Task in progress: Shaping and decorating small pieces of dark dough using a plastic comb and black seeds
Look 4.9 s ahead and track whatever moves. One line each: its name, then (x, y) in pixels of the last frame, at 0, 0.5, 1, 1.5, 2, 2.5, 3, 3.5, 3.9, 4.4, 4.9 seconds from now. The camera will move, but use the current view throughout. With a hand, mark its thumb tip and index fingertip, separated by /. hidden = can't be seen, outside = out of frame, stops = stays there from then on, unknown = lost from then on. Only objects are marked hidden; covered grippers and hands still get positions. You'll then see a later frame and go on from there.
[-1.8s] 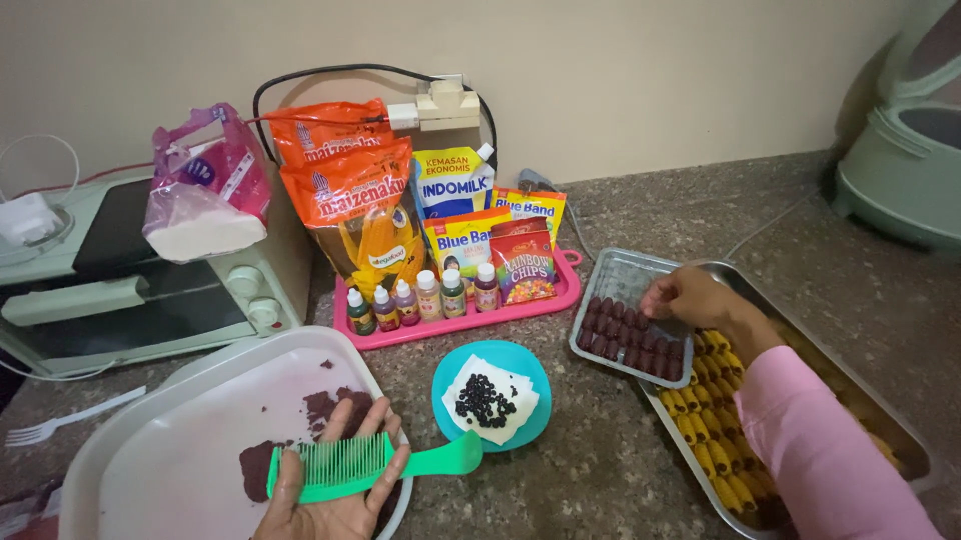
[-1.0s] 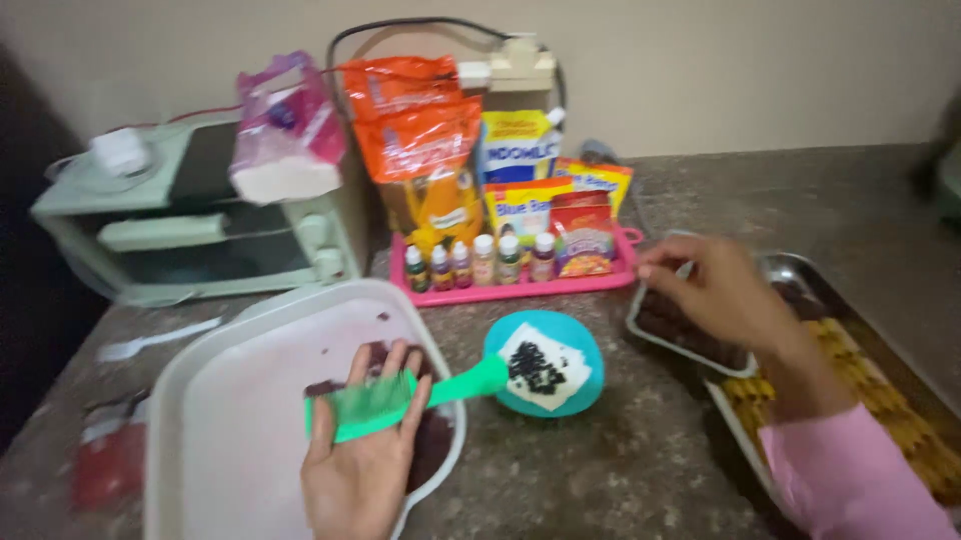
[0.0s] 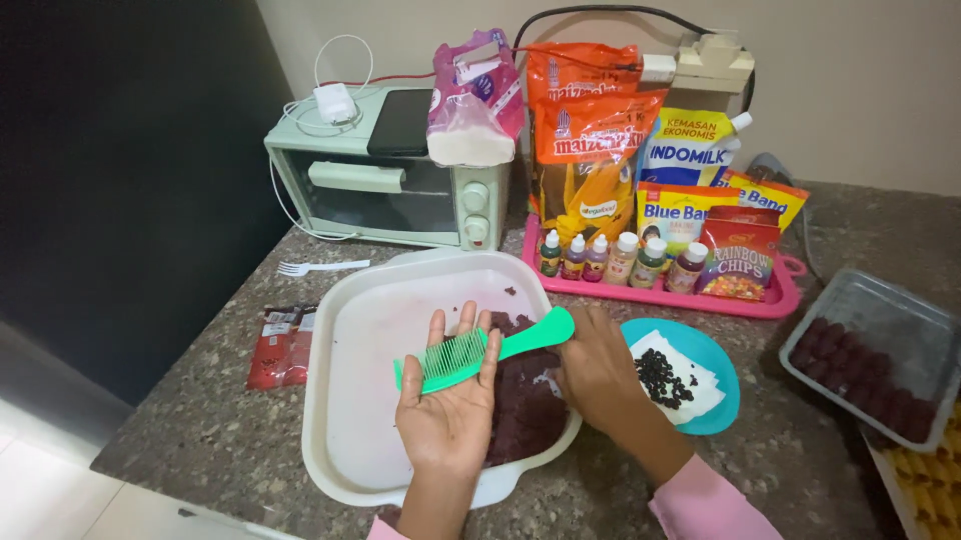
green plastic comb: (476, 354) (471, 356) (467, 356) (482, 363) (496, 372) (504, 366) (506, 368) (501, 368) (496, 367) (502, 366) (505, 365)
small piece of dark dough: hidden hidden (561, 385) (474, 404) (469, 413) (465, 421) (467, 424) (464, 423) (467, 425) stops
left hand: (409, 355)/(439, 315) (404, 358)/(433, 319) (402, 358)/(431, 321) (421, 352)/(453, 313) (443, 351)/(483, 316) (438, 348)/(482, 313) (442, 350)/(488, 317) (435, 350)/(480, 318) (434, 351)/(476, 316) (439, 346)/(484, 313) (437, 349)/(484, 315)
right hand: (554, 375)/(559, 340) (556, 380)/(558, 370) (539, 397)/(524, 384) (490, 406)/(467, 392) (483, 423)/(457, 420) (480, 419)/(465, 414) (475, 419)/(464, 415) (474, 426)/(457, 412) (467, 426)/(465, 417) (477, 427)/(467, 406) (476, 427)/(461, 407)

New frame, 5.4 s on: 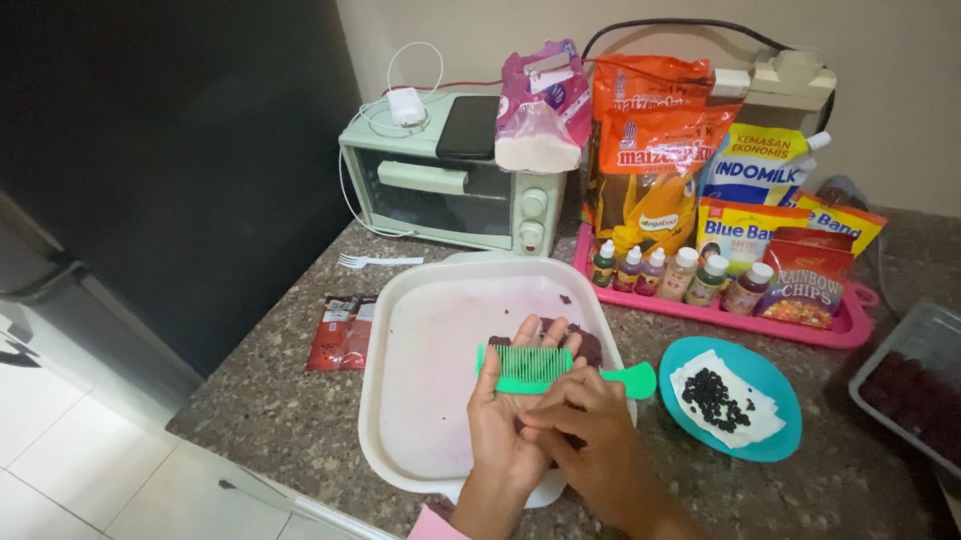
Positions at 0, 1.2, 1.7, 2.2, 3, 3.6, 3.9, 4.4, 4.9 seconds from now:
green plastic comb: (554, 370) (568, 371) (592, 382) (595, 380) (570, 373) (569, 374) (515, 373) (543, 367) (540, 369)
left hand: (490, 346)/(537, 319) (471, 385)/(471, 321) (481, 347)/(519, 309) (473, 347)/(520, 311) (474, 364)/(487, 310) (470, 356)/(485, 302) (475, 344)/(528, 305) (474, 350)/(516, 320) (474, 351)/(515, 320)
right hand: (527, 425)/(520, 427) (595, 378)/(563, 315) (483, 331)/(478, 277) (472, 329)/(473, 274) (492, 340)/(495, 291) (460, 352)/(475, 298) (514, 312)/(505, 270) (527, 417)/(516, 406) (528, 411)/(530, 411)

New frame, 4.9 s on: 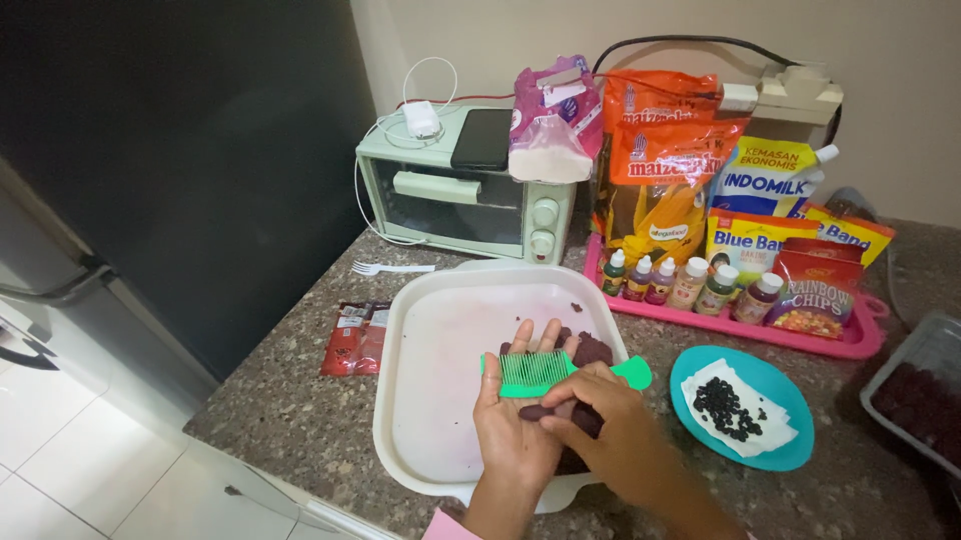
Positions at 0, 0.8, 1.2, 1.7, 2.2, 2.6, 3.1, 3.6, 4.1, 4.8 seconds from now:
green plastic comb: (554, 372) (606, 379) (613, 381) (550, 384) (542, 386) (542, 367) (622, 388) (572, 380) (568, 389) (564, 390)
small piece of dark dough: (536, 413) hidden hidden (537, 368) (539, 368) (536, 385) (541, 377) (545, 369) stops
left hand: (489, 353)/(529, 324) (498, 349)/(539, 317) (500, 351)/(553, 315) (514, 349)/(558, 327) (507, 350)/(551, 321) (505, 351)/(550, 321) (507, 352)/(569, 326) (516, 348)/(559, 321) (521, 352)/(562, 327) (520, 352)/(563, 330)
right hand: (543, 412)/(545, 412) (517, 341)/(510, 307) (513, 312)/(514, 276) (543, 299)/(526, 274) (532, 372)/(530, 356) (533, 390)/(533, 374) (511, 316)/(512, 302) (571, 296)/(549, 284) (558, 382)/(560, 363) (562, 385)/(566, 374)

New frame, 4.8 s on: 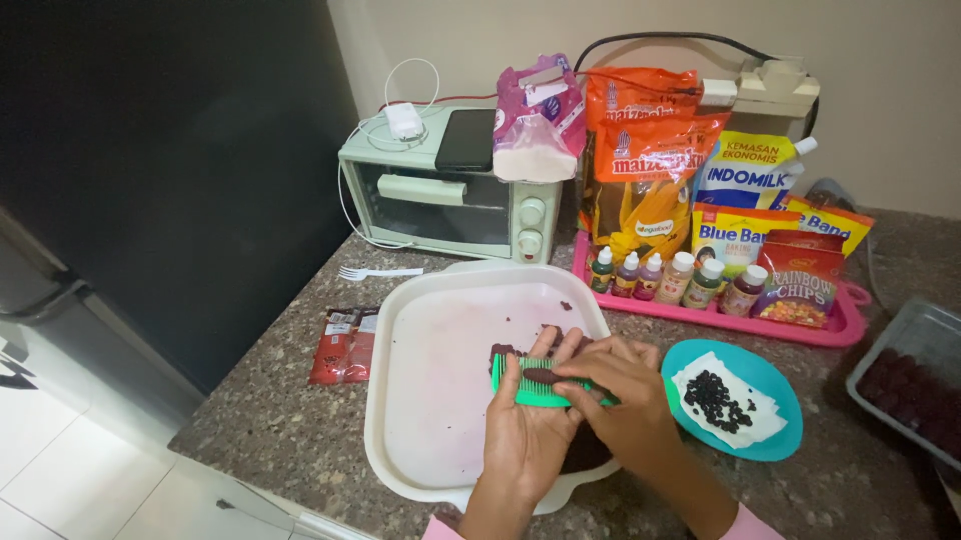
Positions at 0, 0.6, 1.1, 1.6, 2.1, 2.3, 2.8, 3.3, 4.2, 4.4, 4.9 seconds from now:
green plastic comb: (556, 390) (553, 391) (555, 393) (556, 390) (548, 390) (546, 391) (550, 382) (546, 373) (556, 384) (554, 395) (557, 394)
small piece of dark dough: (541, 375) (539, 377) (553, 377) (548, 376) (542, 377) (540, 379) (528, 375) (519, 373) (537, 376) (549, 380) (550, 382)
left hand: (510, 354)/(553, 330) (515, 355)/(553, 330) (543, 364)/(553, 338) (536, 360)/(545, 337) (519, 357)/(556, 340) (519, 358)/(554, 340) (505, 357)/(537, 334) (495, 360)/(522, 331) (513, 359)/(547, 333) (526, 359)/(563, 338) (525, 358)/(563, 337)
right hand: (553, 386)/(557, 375) (562, 379)/(557, 384) (559, 385)/(560, 378) (567, 396)/(563, 385) (551, 383)/(552, 381) (551, 387)/(553, 374) (572, 381)/(555, 366) (560, 413)/(525, 378) (552, 390)/(550, 359) (556, 392)/(552, 370) (557, 394)/(557, 379)

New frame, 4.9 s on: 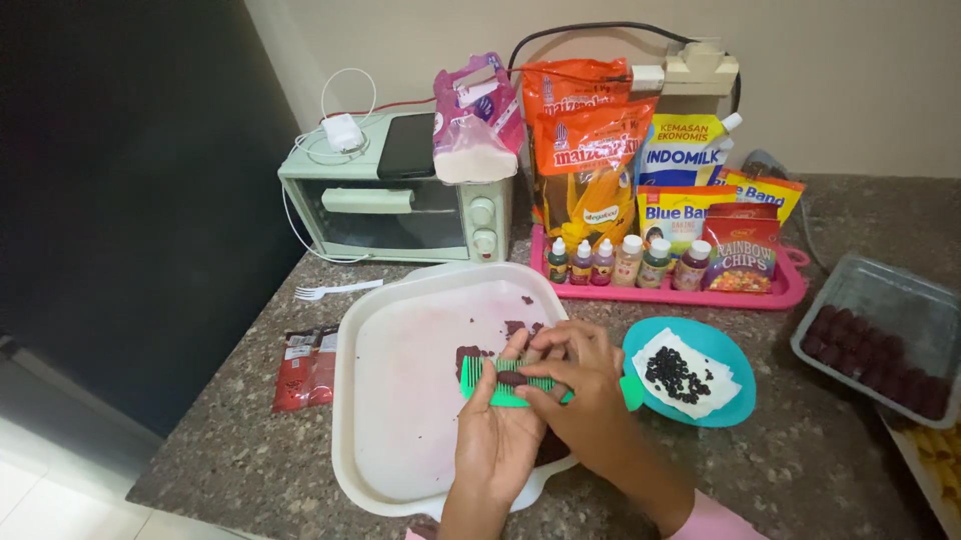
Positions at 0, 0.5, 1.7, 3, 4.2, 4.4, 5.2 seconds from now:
green plastic comb: (521, 388) (519, 388) (524, 372) (565, 398) (561, 397) (562, 399) (536, 398)
small piece of dark dough: (512, 378) (516, 376) (498, 372) (520, 383) (525, 382) stops
left hand: (485, 357)/(522, 331) (489, 356)/(529, 330) (472, 357)/(506, 324) (500, 360)/(543, 343) (509, 361)/(549, 345) stops
right hand: (519, 389)/(517, 374) (511, 389)/(513, 367) (534, 400)/(507, 370) (723, 377)/(707, 376) (716, 379)/(712, 393) (664, 350)/(662, 354) (549, 382)/(554, 391)

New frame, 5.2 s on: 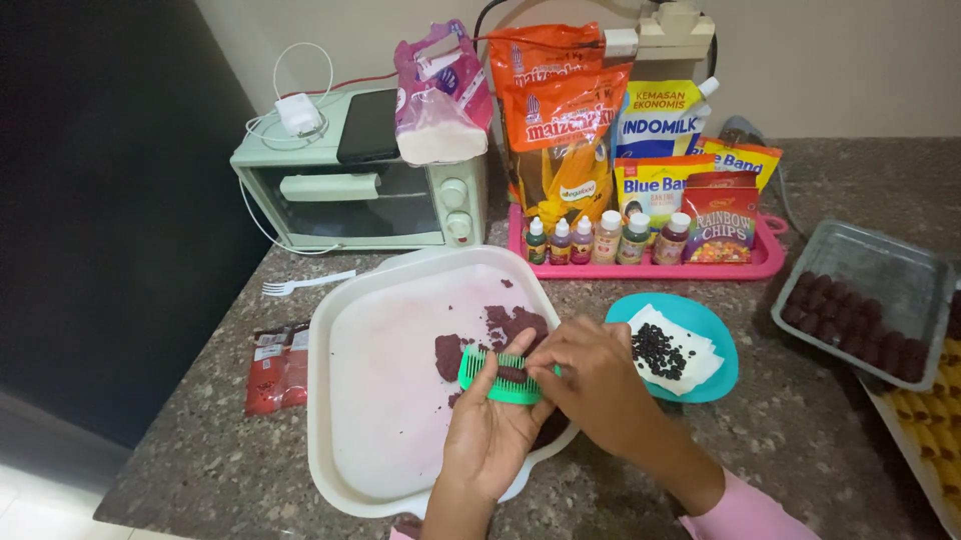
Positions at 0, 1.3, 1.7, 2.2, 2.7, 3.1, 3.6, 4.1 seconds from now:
green plastic comb: (517, 386) (543, 387) (535, 379) (518, 385) (517, 383) (516, 384) (543, 388) (534, 386)
small piece of dark dough: (512, 374) (510, 373) (510, 372) (512, 373) (514, 374) (516, 373) (612, 333) (903, 308)
right hand: (528, 370)/(534, 379) (708, 351)/(691, 360) (556, 370)/(562, 376) (530, 387)/(529, 392) (520, 381)/(525, 369) (509, 378)/(497, 363) (607, 350)/(605, 329) (897, 298)/(915, 291)

